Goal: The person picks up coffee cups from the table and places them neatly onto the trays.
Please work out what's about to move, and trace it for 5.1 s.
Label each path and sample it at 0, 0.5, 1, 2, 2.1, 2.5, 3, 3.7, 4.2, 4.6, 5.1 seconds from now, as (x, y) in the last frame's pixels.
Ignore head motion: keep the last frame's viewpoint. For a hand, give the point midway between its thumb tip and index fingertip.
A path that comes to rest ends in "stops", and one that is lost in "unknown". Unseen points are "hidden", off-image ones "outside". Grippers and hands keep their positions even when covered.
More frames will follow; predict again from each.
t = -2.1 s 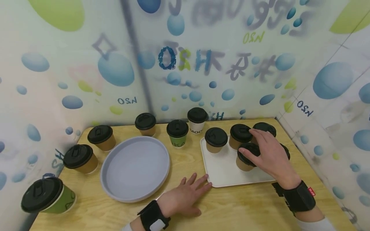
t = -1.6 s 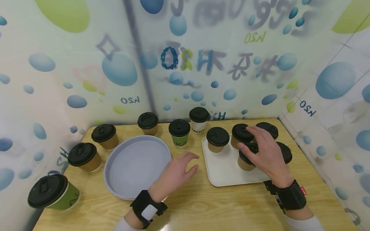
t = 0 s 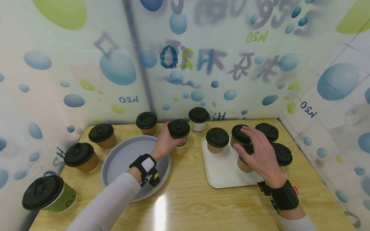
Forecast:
green coffee cup with black lid: (179, 132) (185, 137) (210, 156) (227, 160) (230, 157) stops
white rectangular tray: (243, 161) (243, 161) (243, 161) (243, 161) (243, 161) (244, 162) (253, 158) stops
left hand: (174, 131) (181, 136) (206, 155) (215, 161) (210, 163) (203, 170) (210, 165) (180, 156) (153, 161) (157, 176) (158, 186)
right hand: (235, 138) (236, 137) (240, 137) (245, 137) (246, 138) (246, 138) (252, 139) (230, 139) (197, 146) (186, 138) (196, 126)

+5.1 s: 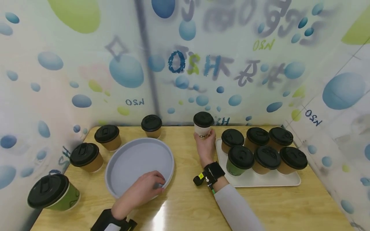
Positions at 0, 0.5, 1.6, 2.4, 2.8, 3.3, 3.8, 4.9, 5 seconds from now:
white coffee cup with black lid: (203, 124) (202, 122) (175, 129) (156, 148) (158, 147) stops
left hand: (162, 188) (162, 188) (164, 187) (164, 187) (164, 187) (164, 185) (169, 184) (145, 124) (145, 124)
right hand: (201, 130) (200, 126) (170, 134) (155, 153) (158, 152) (172, 165) (177, 163) stops

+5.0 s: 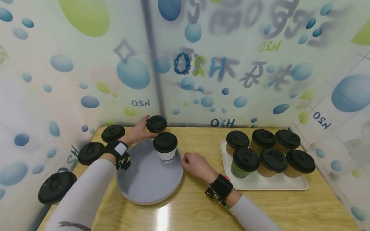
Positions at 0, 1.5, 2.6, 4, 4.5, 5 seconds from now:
brown coffee cup with black lid: (157, 126) (147, 115) (140, 138) (163, 169) (169, 169) (168, 148)
left hand: (150, 124) (143, 112) (135, 138) (158, 169) (164, 168) (160, 172)

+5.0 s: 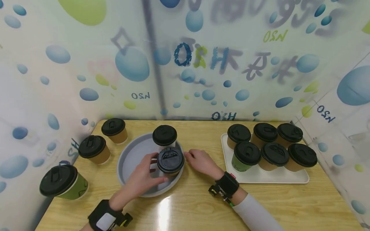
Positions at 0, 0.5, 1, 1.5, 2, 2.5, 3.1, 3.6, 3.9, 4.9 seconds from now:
green coffee cup with black lid: (64, 182) (64, 182) (64, 182) (64, 182) (64, 182) (64, 182) (64, 182) (65, 177) (81, 163) (163, 164)
left hand: (161, 167) (161, 190) (174, 179) (168, 184) (160, 171) (79, 159) (53, 169) (59, 167) (78, 155) (164, 161)
right hand: (184, 157) (189, 160) (184, 166) (182, 170) (181, 169) (181, 169) (181, 169) stops

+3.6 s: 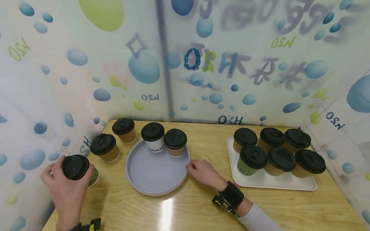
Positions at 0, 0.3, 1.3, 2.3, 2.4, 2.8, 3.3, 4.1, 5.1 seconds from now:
green coffee cup with black lid: (79, 170) (95, 157) (171, 162) (175, 164) (175, 164) (178, 143) stops
left hand: (73, 161) (92, 150) (171, 160) (174, 161) (173, 161) (157, 154) (125, 158) (124, 168) (87, 148)
right hand: (187, 170) (186, 170) (189, 172) (188, 174) (187, 175) (186, 176) (191, 170) (190, 172) (188, 161)

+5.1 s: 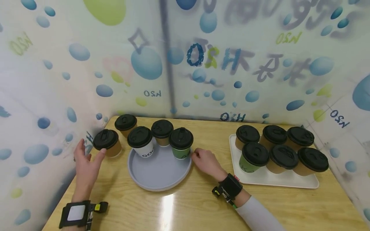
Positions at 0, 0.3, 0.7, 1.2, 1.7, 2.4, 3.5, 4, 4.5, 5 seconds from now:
brown coffee cup with black lid: (108, 143) (108, 143) (108, 143) (103, 142) (94, 136) (156, 151) (174, 165) (180, 159) stops
left hand: (90, 144) (95, 140) (100, 140) (95, 140) (88, 136) (151, 151) (164, 164) (124, 144) (110, 126) (112, 119)
right hand: (190, 157) (190, 166) (189, 165) (190, 160) (189, 163) (189, 163) (189, 163) (190, 160) (190, 157) (189, 169)

